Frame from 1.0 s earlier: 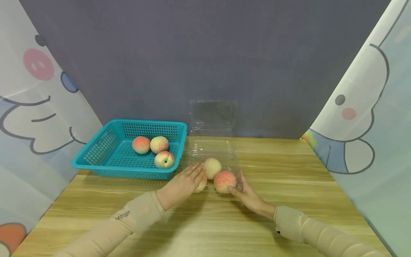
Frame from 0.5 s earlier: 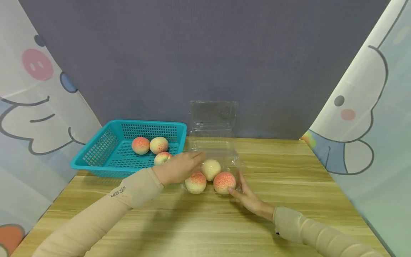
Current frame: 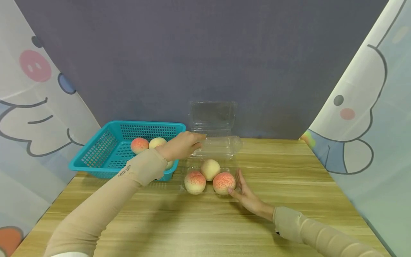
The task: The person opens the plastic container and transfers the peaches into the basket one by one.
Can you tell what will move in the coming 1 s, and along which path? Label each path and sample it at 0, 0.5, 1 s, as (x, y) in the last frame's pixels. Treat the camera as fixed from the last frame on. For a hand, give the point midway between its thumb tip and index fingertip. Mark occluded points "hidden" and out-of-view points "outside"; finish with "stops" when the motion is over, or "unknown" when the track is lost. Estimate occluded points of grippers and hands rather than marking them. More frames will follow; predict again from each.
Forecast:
left hand: (204, 143) (207, 128) (208, 124)

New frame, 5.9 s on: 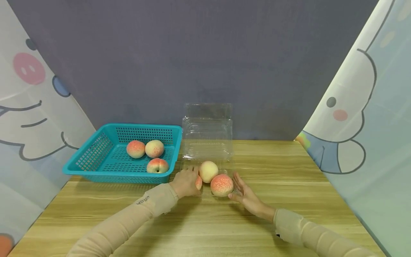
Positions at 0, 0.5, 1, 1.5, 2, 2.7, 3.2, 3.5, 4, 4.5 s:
pink and yellow peach: (195, 183) (194, 183) (195, 180) (193, 176) (182, 166) (156, 151) (141, 151) (140, 153) (140, 158) (141, 162)
left hand: (198, 187) (200, 184) (202, 185) (198, 177) (186, 171) (162, 154) (145, 153) (144, 156) (144, 160) (145, 164)

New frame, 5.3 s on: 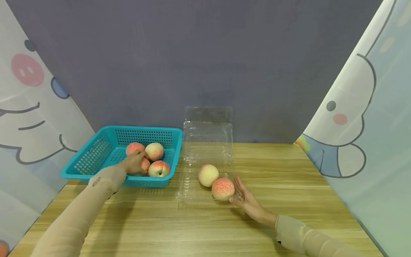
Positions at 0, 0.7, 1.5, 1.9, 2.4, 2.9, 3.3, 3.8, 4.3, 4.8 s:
left hand: (145, 168) (146, 170) (150, 157) (167, 160) (187, 168) (206, 178) (213, 181) (214, 182) (211, 186) (211, 185)

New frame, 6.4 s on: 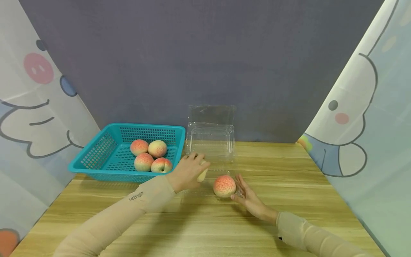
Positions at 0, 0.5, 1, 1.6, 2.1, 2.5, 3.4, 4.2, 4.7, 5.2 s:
pale yellow peach: (198, 171) (187, 172) (175, 165) (144, 151) (128, 151) (124, 156) (126, 159) stops
left hand: (205, 179) (192, 179) (179, 171) (147, 155) (129, 153) (125, 156) (127, 159) (129, 160) stops

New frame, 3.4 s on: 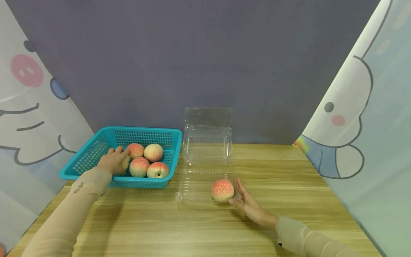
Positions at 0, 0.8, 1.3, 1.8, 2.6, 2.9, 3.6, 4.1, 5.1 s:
left hand: (122, 163) (123, 164) (124, 167) (124, 166) (124, 166) (123, 163) (129, 160) (141, 161) (193, 184)

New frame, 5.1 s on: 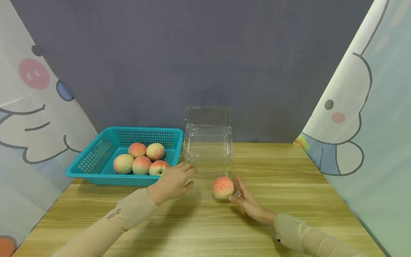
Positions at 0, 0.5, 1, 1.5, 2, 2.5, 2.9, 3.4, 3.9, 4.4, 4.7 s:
pink and yellow peach: (223, 188) (223, 188) (223, 188) (222, 188) (223, 187) (223, 188) (224, 188) (222, 186) (219, 182) (209, 177) (202, 176)
left hand: (193, 180) (210, 189) (219, 189) (224, 191) (229, 193) (228, 194) (229, 194) (226, 194) (221, 189) (212, 184) (204, 182)

